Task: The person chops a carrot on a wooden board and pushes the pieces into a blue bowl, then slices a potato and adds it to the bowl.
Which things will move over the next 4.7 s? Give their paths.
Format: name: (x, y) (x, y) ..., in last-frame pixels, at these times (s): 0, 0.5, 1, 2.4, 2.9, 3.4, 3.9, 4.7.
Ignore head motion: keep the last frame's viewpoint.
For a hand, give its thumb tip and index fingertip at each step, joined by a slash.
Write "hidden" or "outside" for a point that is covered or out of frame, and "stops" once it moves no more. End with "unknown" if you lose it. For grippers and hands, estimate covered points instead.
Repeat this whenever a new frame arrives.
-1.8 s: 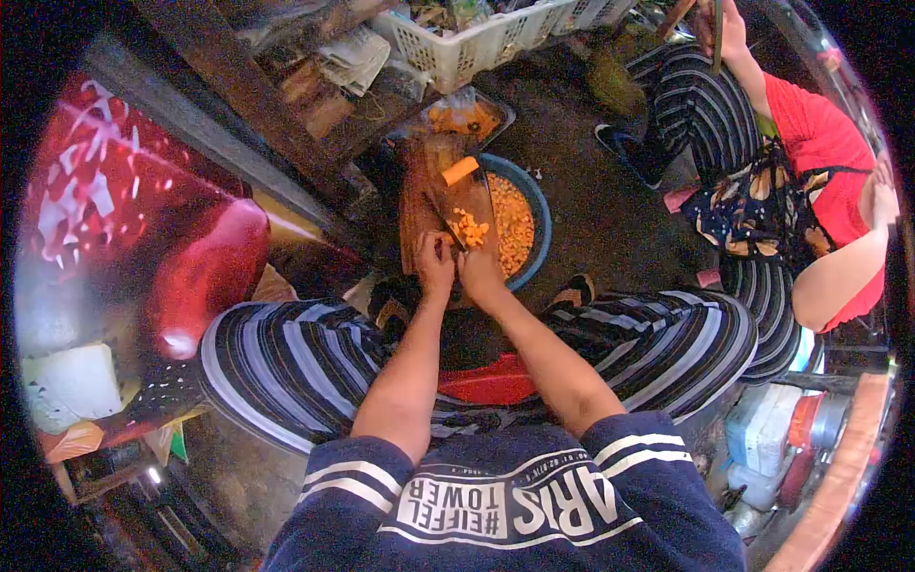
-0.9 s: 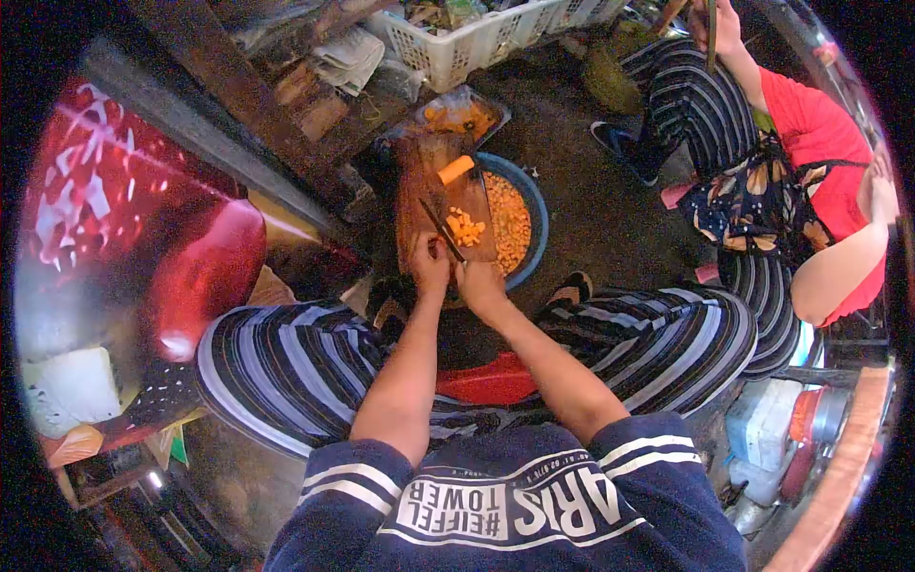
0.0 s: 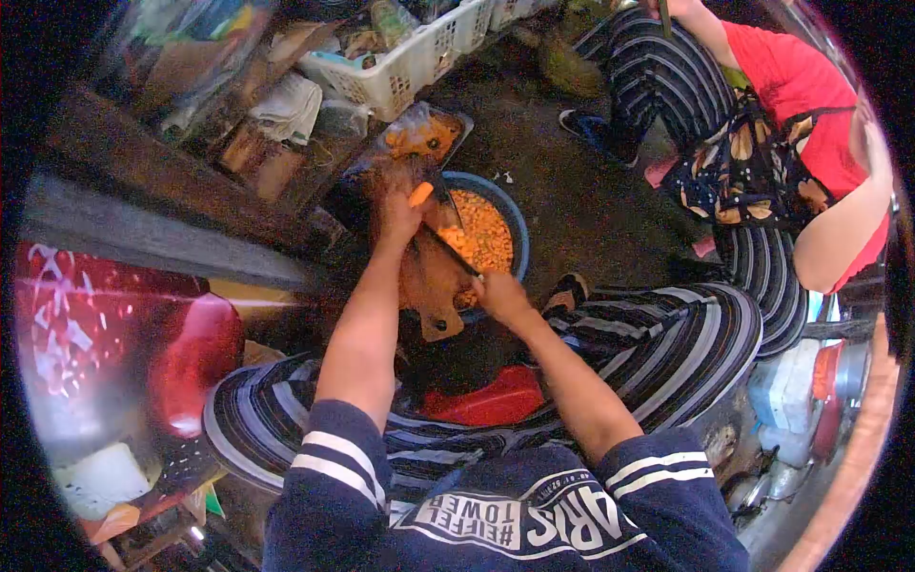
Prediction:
kitchen knife with wooden handle: (457, 257) (490, 234) (539, 237) (444, 248) stops
carrot chunk: (420, 194) (414, 237) (414, 237) (425, 238) stops
pile of diced carrot: (453, 239) (500, 230) hidden hidden hidden hidden hidden hidden
left hand: (423, 195)/(409, 174) (490, 240)/(490, 220) (482, 220)/(480, 211) (431, 255)/(426, 232) stops
right hand: (472, 279)/(485, 283) (503, 255)/(515, 246) (563, 243)/(567, 245) (461, 269)/(470, 271) (452, 271)/(467, 279) (452, 267)/(461, 274) (453, 272)/(464, 255) (445, 264)/(459, 247)

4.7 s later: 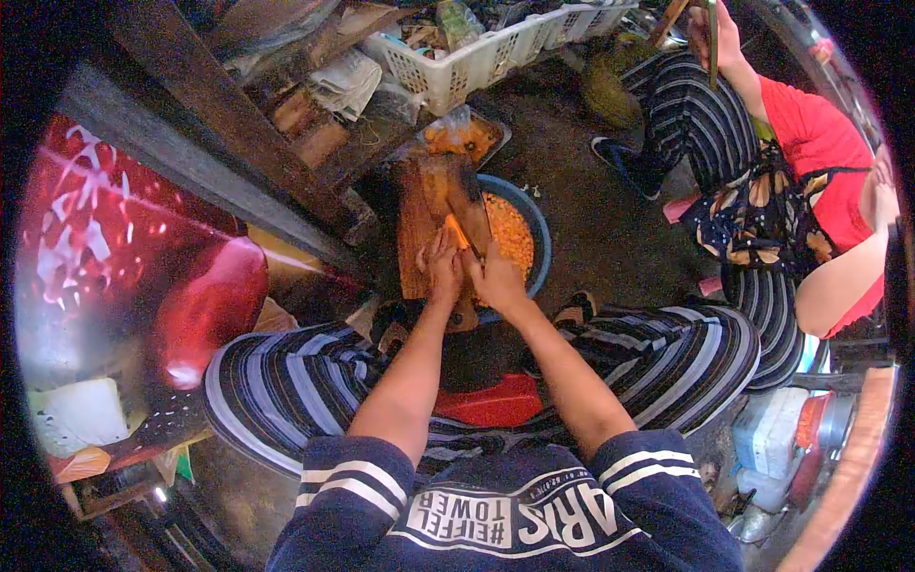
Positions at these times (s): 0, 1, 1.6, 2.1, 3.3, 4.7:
kitchen knife with wooden handle: (469, 243) (460, 237) (498, 239) (482, 239) (475, 229) (454, 239)
carrot chunk: (455, 233) (457, 231) (461, 243) (467, 249) (459, 252) (455, 254)
left hand: (454, 253)/(456, 234) (456, 253)/(453, 235) (462, 255)/(449, 228) (459, 266)/(453, 237) (448, 262)/(447, 257) (445, 261)/(446, 255)
right hand: (475, 259)/(489, 246) (465, 268)/(477, 267) (505, 257)/(516, 265) (490, 262)/(500, 268) (484, 256)/(494, 265) (470, 259)/(482, 272)

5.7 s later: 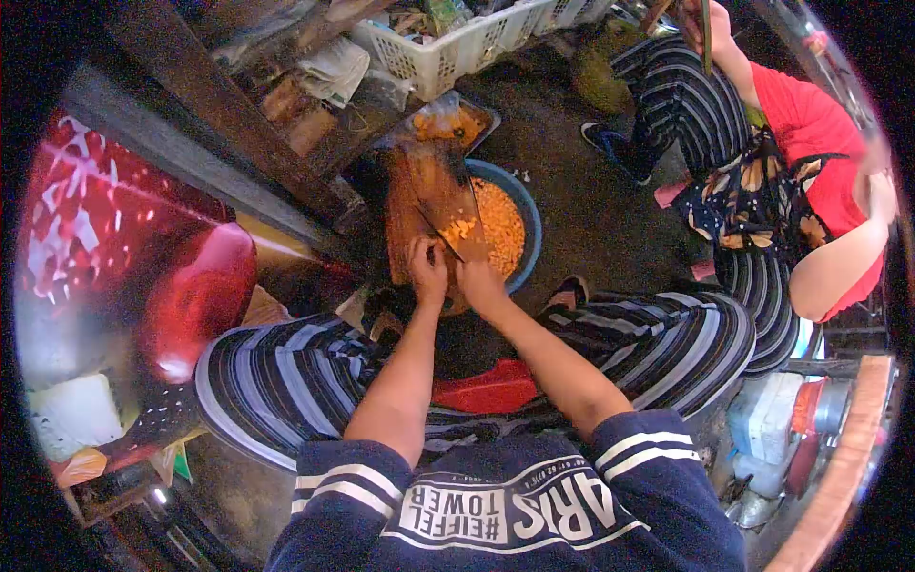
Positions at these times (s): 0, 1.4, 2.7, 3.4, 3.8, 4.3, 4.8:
kitchen knife with wooden handle: (445, 237) (497, 230) (497, 223) (535, 188) (572, 159) (566, 155) (560, 158)
wooden cutting board: (433, 220) (433, 220) (431, 225) (478, 195) (515, 150) (515, 149) (507, 154)
left hand: (437, 249)/(433, 243) (427, 251)/(425, 235) (402, 231)/(372, 225) (426, 198)/(433, 199) (486, 204)/(479, 185) (515, 253)/(507, 231) (470, 282)/(465, 272)
right hand: (456, 265)/(470, 273) (500, 250)/(513, 254) (500, 251)/(506, 256) (524, 222)/(529, 233) (556, 188)/(563, 201) (551, 179)/(557, 194) (543, 185)/(553, 197)

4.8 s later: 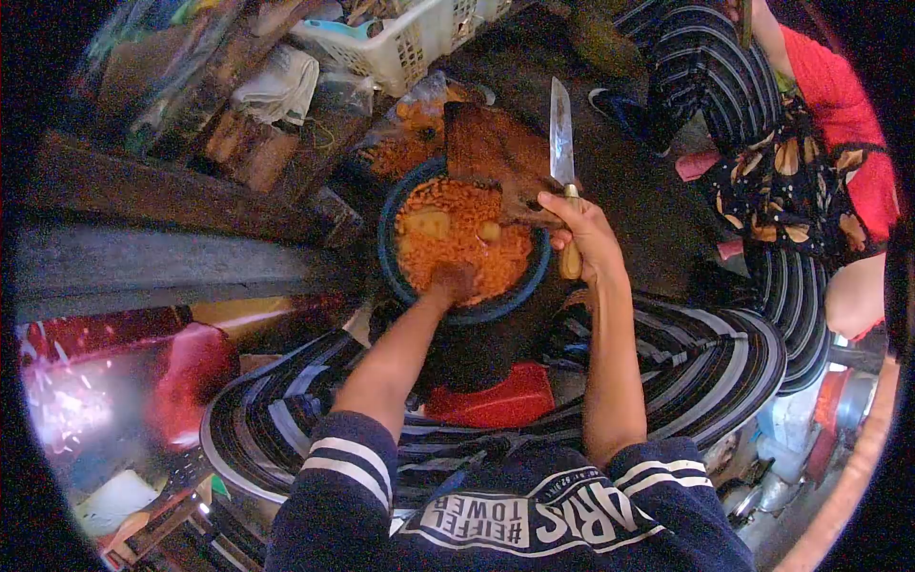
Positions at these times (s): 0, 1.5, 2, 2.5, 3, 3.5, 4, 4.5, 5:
kitchen knife with wooden handle: (563, 160) (556, 166) (558, 168) (573, 162) (560, 178) (508, 227) (495, 256) (484, 262) (459, 254)
wooden cutting board: (497, 154) (498, 172) (500, 173) (513, 166) (509, 176) (479, 196) (450, 214) (456, 222) (456, 222)
peeled potato: (426, 225) (464, 232) (471, 230) (450, 208) (422, 209) (415, 202) (443, 224) stops
left hand: (478, 284)/(472, 272) (472, 251)/(460, 216) (475, 245)/(459, 215) (456, 220)/(440, 196) (419, 208)/(411, 190) (412, 190)/(406, 172) (453, 216)/(437, 194) (434, 215)/(426, 201) (425, 211)/(415, 209)
right hand: (544, 198)/(557, 209) (535, 206)/(547, 215) (538, 209)/(552, 219) (552, 205)/(566, 217) (546, 225)/(560, 230) (508, 272)/(515, 267) (483, 293)/(499, 280) (486, 305)/(500, 284) (467, 289)/(479, 284)

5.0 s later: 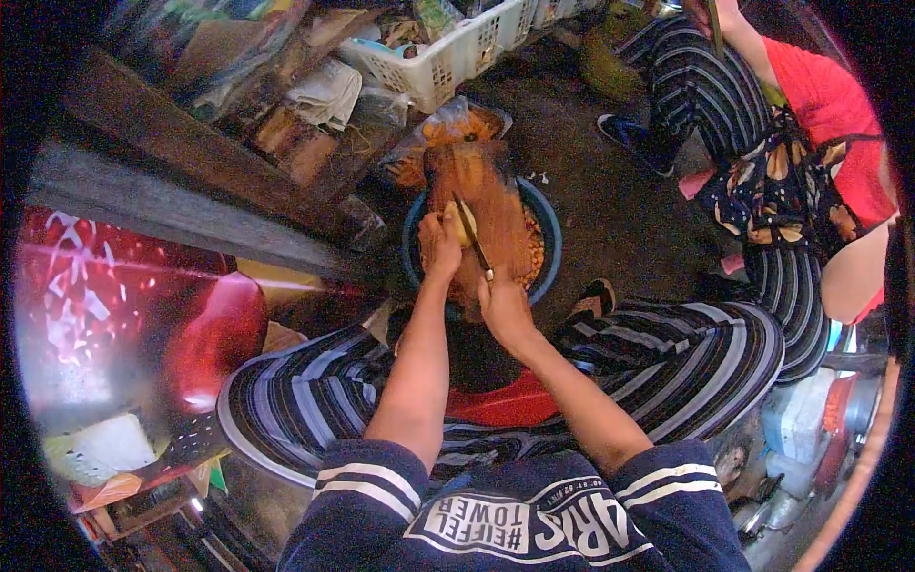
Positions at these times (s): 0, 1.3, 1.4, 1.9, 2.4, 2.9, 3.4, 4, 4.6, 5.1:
kitchen knife with wooden handle: (478, 249) (474, 250) (477, 254) (521, 221) (516, 227) (504, 246) (497, 254) (499, 257) (500, 241) (497, 236)
peeled potato: (459, 223) (478, 217) (480, 218) (480, 218) (480, 218) (474, 218) (477, 227) stops
peeled potato half: hidden (455, 218) (460, 216) (446, 190) (459, 166) (453, 176) stops
left hand: (448, 215)/(438, 215) (454, 220)/(443, 217) (460, 220)/(443, 212) (455, 195)/(435, 180) (470, 175)/(451, 150) (491, 219)/(471, 215) (480, 226)/(473, 226) (481, 224)/(477, 229) (483, 220)/(485, 228) (483, 234)/(483, 239)
right hand: (484, 281)/(495, 277) (478, 274)/(484, 276) (478, 269)/(484, 273) (516, 237)/(524, 236) (517, 257)/(528, 262) (508, 269)/(519, 278) (497, 278)/(508, 287) (504, 284)/(513, 290) (504, 246)/(513, 252) (511, 271)/(514, 272)

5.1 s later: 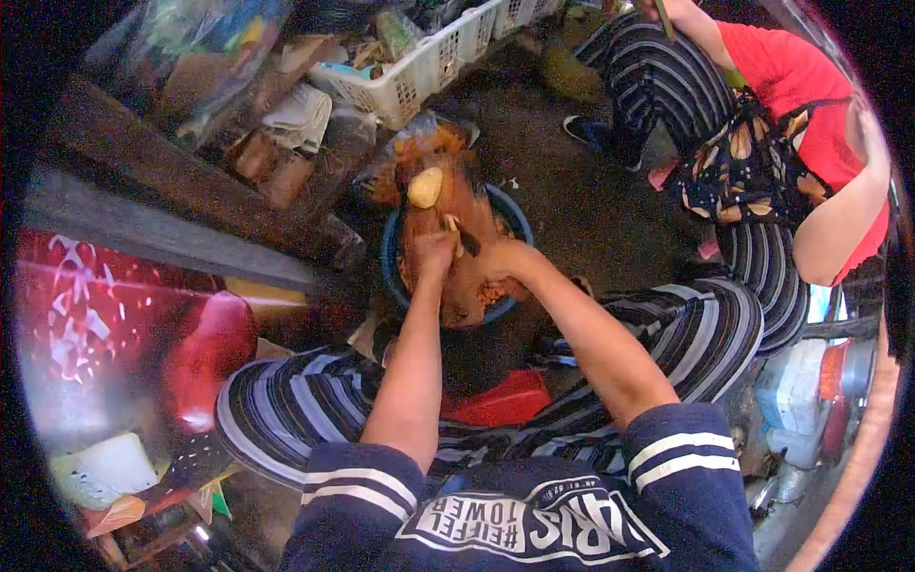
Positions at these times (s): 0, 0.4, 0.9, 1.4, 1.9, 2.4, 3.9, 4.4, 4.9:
kitchen knife with wooden handle: (469, 242) (465, 267) (464, 284) (494, 291) (475, 271) (479, 264) (469, 264) (465, 266) (456, 259)
left hand: (456, 241)/(456, 246) (457, 236)/(455, 240) (464, 230)/(455, 223) (441, 235)/(434, 237) (449, 258)/(435, 232) (447, 264)/(440, 234) stops
right hand: (485, 274)/(488, 275) (469, 286)/(477, 292) (460, 294)/(464, 281) (511, 322)/(522, 329) (482, 298)/(493, 302) (488, 287)/(497, 280) (480, 293)/(492, 289) (473, 292)/(483, 299) (470, 295)/(479, 280)

